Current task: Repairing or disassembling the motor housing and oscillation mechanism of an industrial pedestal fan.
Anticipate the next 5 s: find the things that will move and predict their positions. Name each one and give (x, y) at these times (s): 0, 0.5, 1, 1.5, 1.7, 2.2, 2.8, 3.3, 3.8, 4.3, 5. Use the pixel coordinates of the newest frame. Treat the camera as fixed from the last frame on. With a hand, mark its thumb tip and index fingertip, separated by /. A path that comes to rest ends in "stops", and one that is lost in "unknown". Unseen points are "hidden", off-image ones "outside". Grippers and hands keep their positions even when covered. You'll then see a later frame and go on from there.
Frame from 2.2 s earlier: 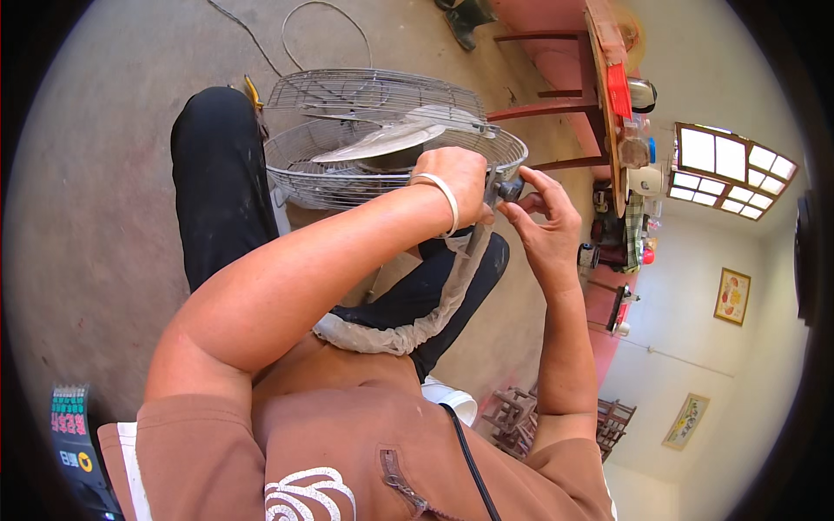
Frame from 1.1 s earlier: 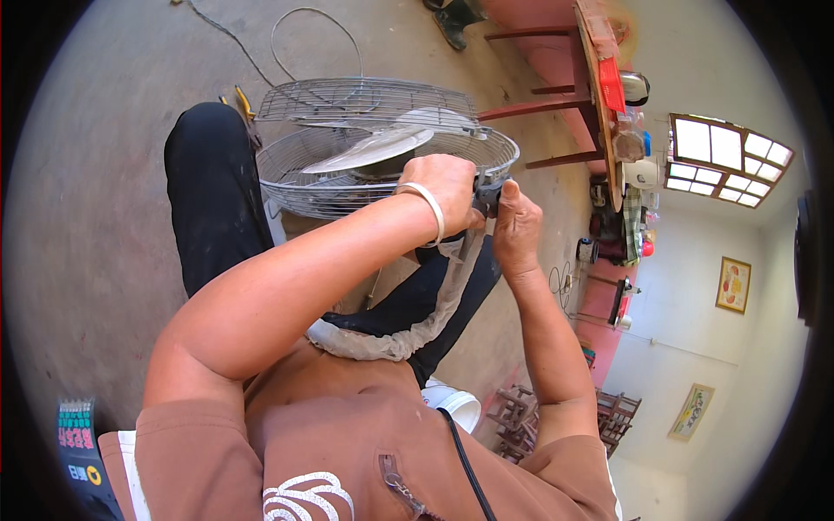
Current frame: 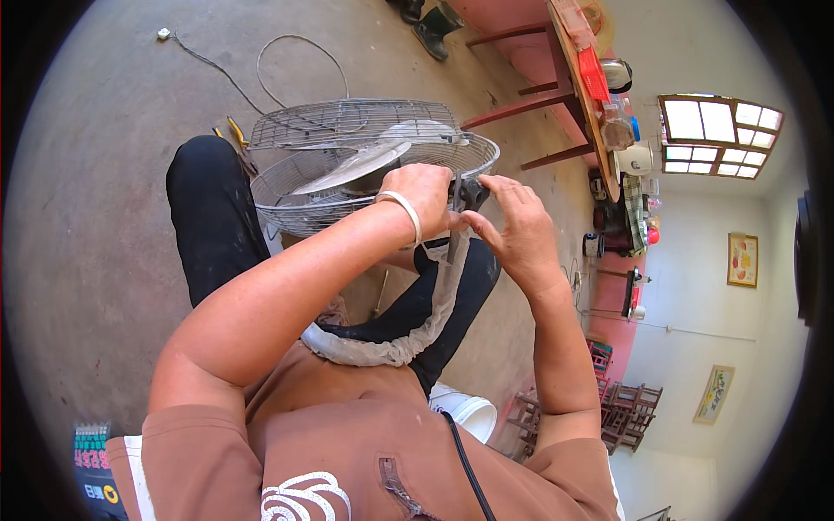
metal floor fan with plastic-wrapped stand: (367, 167) (367, 166) (365, 166) (366, 166) (365, 166) (368, 164) (365, 165) (411, 153) (431, 150) (394, 139) (390, 135)
black plastic clamping knob: (474, 194) (468, 197) (475, 194) (473, 203) (469, 204) (472, 198) (466, 193) (455, 194) (438, 191) hidden hidden
left hand: (462, 226)/(440, 197) (459, 225)/(441, 198) (457, 224)/(439, 197) (462, 227)/(441, 198) (461, 227)/(443, 199) (460, 226)/(440, 196) (477, 214)/(429, 197) (465, 215)/(420, 198) (428, 220)/(402, 191) (327, 102)/(331, 110) (299, 145)/(319, 129)
right hand: (471, 210)/(492, 180) (474, 184)/(487, 206) (483, 201)/(497, 174) (481, 212)/(498, 210) (478, 218)/(479, 180) (483, 189)/(485, 210) (484, 179)/(481, 211) (478, 179)/(465, 210) (459, 179)/(434, 199) (395, 118)/(375, 129) (402, 174)/(419, 134)

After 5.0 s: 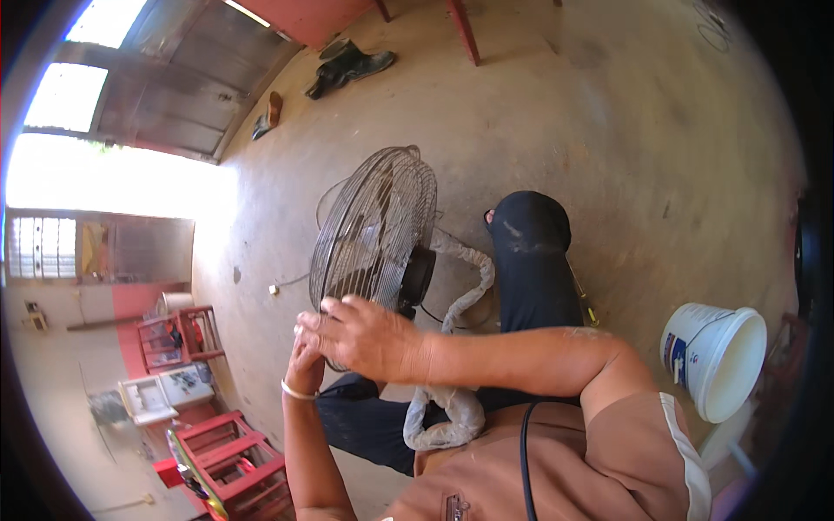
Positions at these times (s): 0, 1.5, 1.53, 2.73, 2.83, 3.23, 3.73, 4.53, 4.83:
metal floor fan with plastic-wrapped stand: (375, 241) (369, 303) (369, 304) (372, 298) stops
black plastic clamping knob: hidden (393, 265) (392, 267) (387, 265) (402, 271) (388, 268) (379, 276) (396, 266) (374, 270)
left hand: (327, 342)/(324, 324) (426, 297)/(402, 275) (425, 298)/(402, 276) (430, 297)/(408, 272) (433, 297)/(410, 273) (426, 301)/(404, 272) stops
right hand: (332, 348)/(307, 324) (389, 281)/(413, 254) (391, 284)/(413, 256) (383, 279)/(401, 251) (380, 275)/(412, 255) (354, 262)/(427, 270) (390, 291)/(375, 262) (368, 274)/(422, 249) (383, 289)/(373, 252)

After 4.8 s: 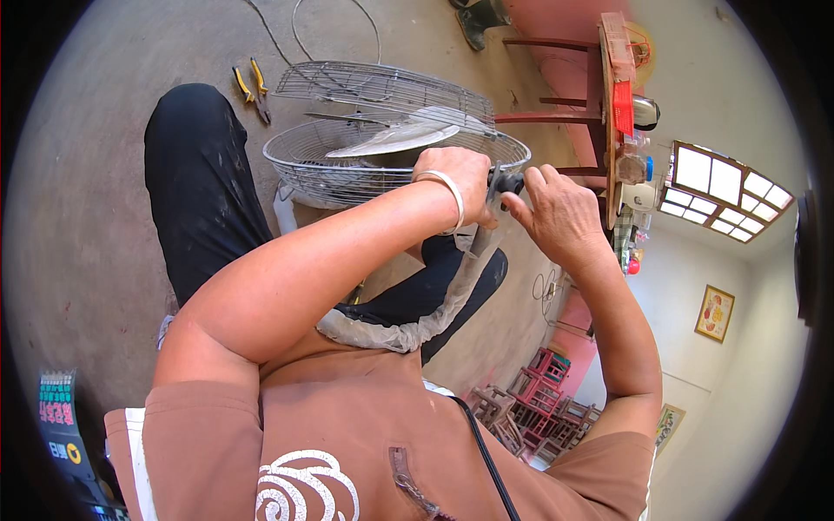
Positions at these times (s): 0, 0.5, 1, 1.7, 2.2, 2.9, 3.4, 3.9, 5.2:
metal floor fan with plastic-wrapped stand: (391, 137) (387, 141) (411, 128) (429, 124) (392, 92) (315, 54) (292, 51) (277, 56) (353, 57)
black plastic clamping knob: (511, 184) (501, 184) (489, 154) (423, 180) (370, 203) (291, 174) (256, 192) (224, 200) (348, 211)
left hand: (488, 225)/(469, 188) (485, 223)/(466, 180) (475, 199)/(456, 157) (389, 114)/(372, 96) outside/(274, 6) (109, 25)/(134, 44) (75, 71)/(106, 66) (67, 96)/(109, 79) (223, 110)/(220, 99)
right hand: (505, 198)/(534, 189) (508, 169)/(521, 207) (493, 173)/(515, 160) (423, 235)/(401, 237) (384, 208)/(349, 214) (303, 172)/(277, 188) (268, 188)/(242, 201) (233, 192)/(210, 210) (356, 203)/(321, 218)

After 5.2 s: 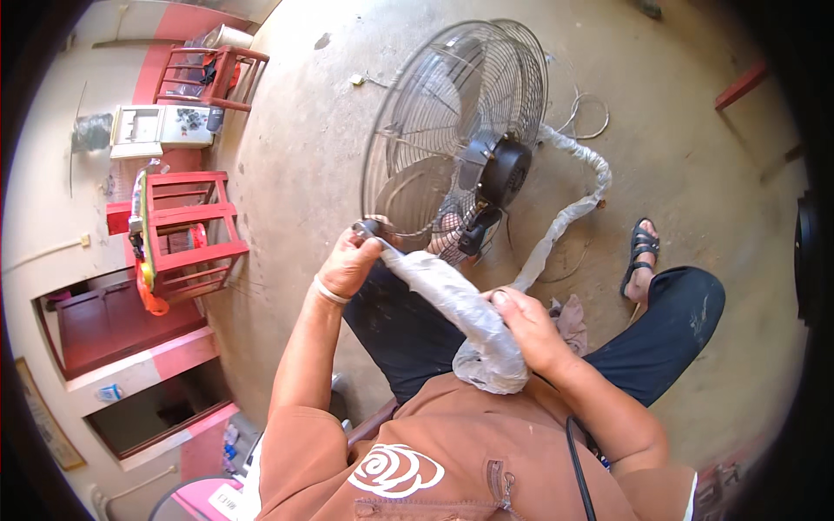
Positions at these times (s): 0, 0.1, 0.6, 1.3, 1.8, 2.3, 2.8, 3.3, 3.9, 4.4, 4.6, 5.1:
metal floor fan with plastic-wrapped stand: (463, 150) (472, 149) (553, 151) (565, 185) (563, 187) stops
black plastic clamping knob: (496, 298) (522, 301) (639, 309) (677, 254) (665, 259) (680, 220) (670, 214) (687, 197) (674, 210) (680, 211) (676, 210) (677, 201)
left hand: (376, 242)/(385, 224) (404, 244)/(408, 224) (547, 228)/(541, 212) (666, 240)/(629, 215) (664, 228)/(636, 201) (669, 229)/(643, 203) (672, 231)/(651, 204) (682, 237)/(652, 205) (676, 251)/(653, 206) stops
right hand: (497, 293)/(475, 305) (520, 295)/(501, 304) (643, 303)/(632, 282) (669, 265)/(677, 225) (669, 293)/(670, 228) (669, 267)/(689, 200) (660, 255)/(684, 201) (657, 218)/(713, 241) (661, 192)/(719, 261) (660, 212)/(715, 228) (662, 197)/(720, 235) (656, 206)/(718, 217)

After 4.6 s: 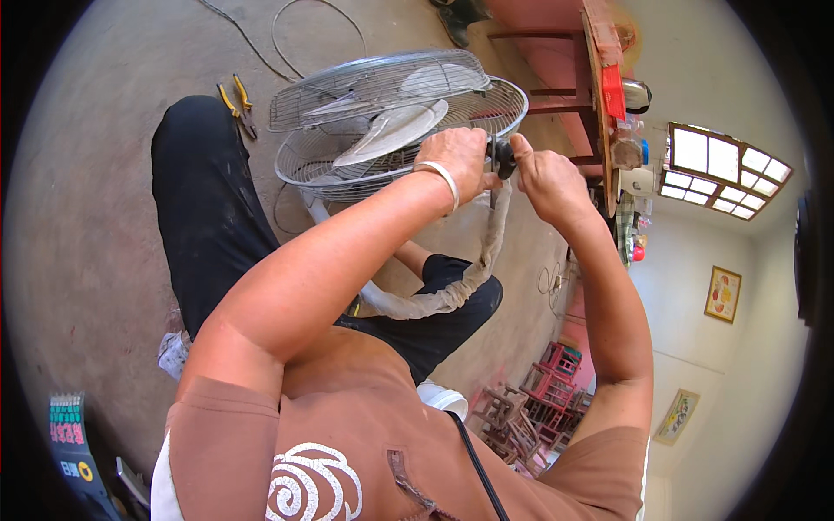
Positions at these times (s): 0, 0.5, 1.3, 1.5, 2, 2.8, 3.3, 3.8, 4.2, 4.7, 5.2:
right hand: (508, 145)/(528, 179) (493, 152)/(528, 169) (504, 142)/(527, 182) (508, 156)/(541, 172) (503, 157)/(524, 160) (502, 145)/(515, 173) (498, 154)/(532, 155) (500, 148)/(536, 154) (508, 135)/(535, 161) (497, 141)/(522, 145) (512, 159)/(523, 142)

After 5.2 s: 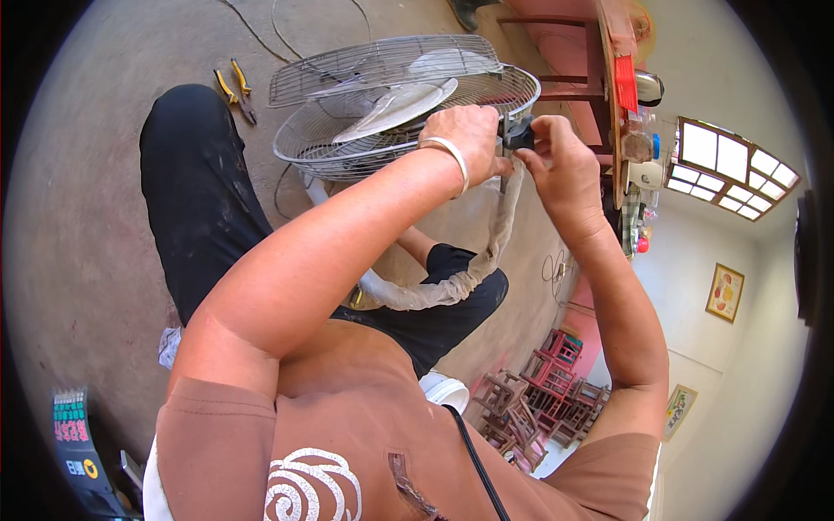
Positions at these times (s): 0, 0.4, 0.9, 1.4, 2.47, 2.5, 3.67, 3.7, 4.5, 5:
metal floor fan with plastic-wrapped stand: (400, 108) (402, 109) (401, 109) (402, 112) (403, 125) stops
black plastic clamping knob: (520, 135) (520, 138) (530, 138) (517, 148) (516, 179) (517, 179) (522, 175) stops
left hand: (504, 170)/(482, 135) (506, 170)/(483, 137) (506, 169)/(482, 135) (504, 173)/(483, 147) (500, 191)/(486, 161) stops
right hand: (525, 150)/(538, 133) (532, 154)/(529, 118) (528, 149)/(531, 123) (523, 167)/(522, 134) (517, 196)/(525, 161) (517, 195)/(526, 161) (515, 186)/(527, 164) (516, 187)/(527, 164) (519, 186)/(524, 151) (515, 164)/(520, 185)

